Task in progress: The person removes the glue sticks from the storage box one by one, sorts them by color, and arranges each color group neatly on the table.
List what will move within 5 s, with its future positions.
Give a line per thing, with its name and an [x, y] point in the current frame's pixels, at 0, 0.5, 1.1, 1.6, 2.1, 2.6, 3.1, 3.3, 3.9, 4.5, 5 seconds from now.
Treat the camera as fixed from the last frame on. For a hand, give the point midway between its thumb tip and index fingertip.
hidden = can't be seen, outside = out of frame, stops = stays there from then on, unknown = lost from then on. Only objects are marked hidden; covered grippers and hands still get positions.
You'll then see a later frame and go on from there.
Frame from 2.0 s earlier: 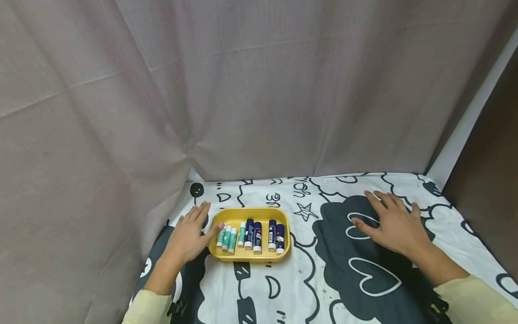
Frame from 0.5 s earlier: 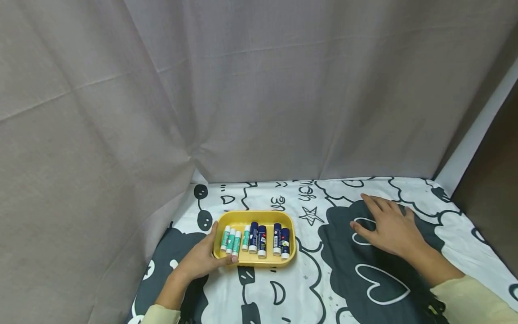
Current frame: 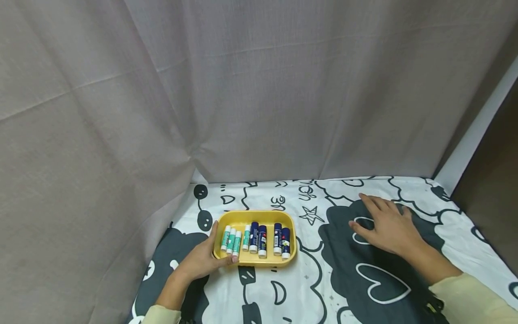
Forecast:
right hand: [361, 206] [354, 207] [336, 210] [323, 215] [310, 219] [297, 220] [287, 221] [284, 223] [277, 228] [268, 231] [266, 237]

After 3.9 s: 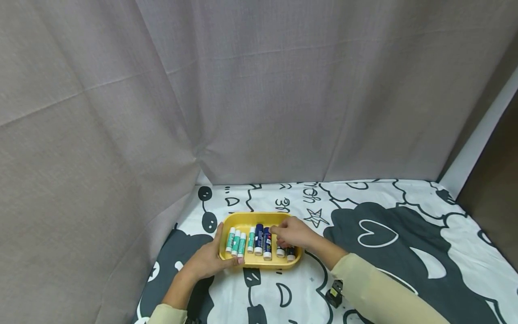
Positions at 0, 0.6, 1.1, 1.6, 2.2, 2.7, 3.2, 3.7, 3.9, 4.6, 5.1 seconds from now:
dark blue glue stick: [267, 244] [265, 244] [263, 243] [263, 244] [264, 241] [264, 239] [267, 235] [270, 235] [273, 234] [292, 232] [308, 233]
right hand: [282, 230] [274, 233] [271, 238] [271, 237] [272, 236] [271, 234] [272, 231] [276, 230] [280, 229] [297, 227] [313, 230]

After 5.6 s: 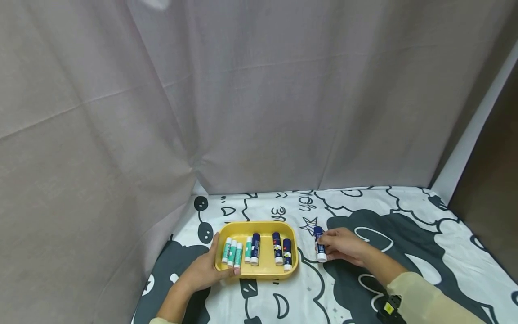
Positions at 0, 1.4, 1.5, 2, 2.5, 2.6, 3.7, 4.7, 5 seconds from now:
dark blue glue stick: [320, 244] [332, 251] stops
right hand: [325, 241] [339, 244] [339, 244] [341, 239] [335, 227] [332, 227] [301, 224] [277, 233] [272, 237]

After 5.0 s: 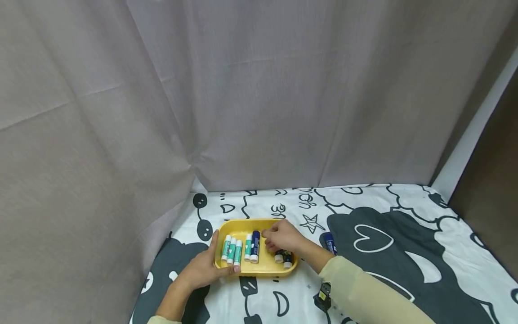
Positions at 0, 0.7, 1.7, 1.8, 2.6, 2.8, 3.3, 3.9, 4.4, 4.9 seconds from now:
dark blue glue stick: [255, 247] [255, 247] [251, 245] [251, 244] [257, 244] [259, 242] [261, 242] [268, 237] [279, 233] [293, 236]
right hand: [272, 235] [264, 241] [257, 242] [257, 242] [262, 240] [264, 240] [267, 239] [274, 232] [285, 228] [300, 230]

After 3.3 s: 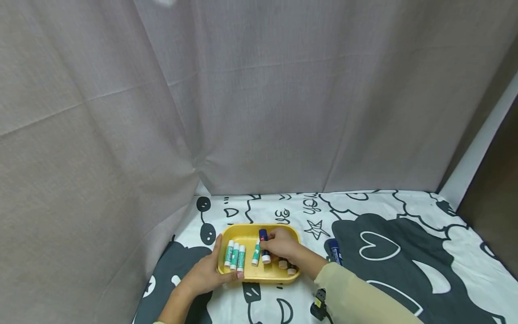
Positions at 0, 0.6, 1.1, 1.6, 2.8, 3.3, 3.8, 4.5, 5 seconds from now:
dark blue glue stick: [265, 247] [272, 242] [284, 239] [298, 242] [335, 247] [346, 251] [355, 256] [358, 260] [360, 261]
right hand: [271, 244] [278, 237] [289, 234] [305, 235] [339, 242] [349, 245] [356, 251] [361, 253] [362, 249]

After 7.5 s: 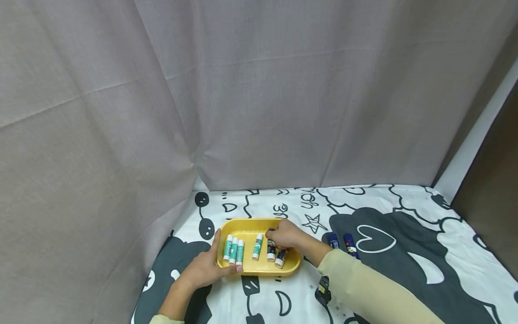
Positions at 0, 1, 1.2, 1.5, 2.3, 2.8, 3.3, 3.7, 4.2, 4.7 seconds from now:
dark blue glue stick: [271, 246] [266, 244] [265, 241] [269, 239] [281, 238] [294, 237] [314, 238] [325, 238] [341, 242] [356, 244]
right hand: [278, 237] [273, 239] [273, 234] [277, 234] [287, 233] [301, 231] [320, 232] [330, 233] [346, 236] [359, 238]

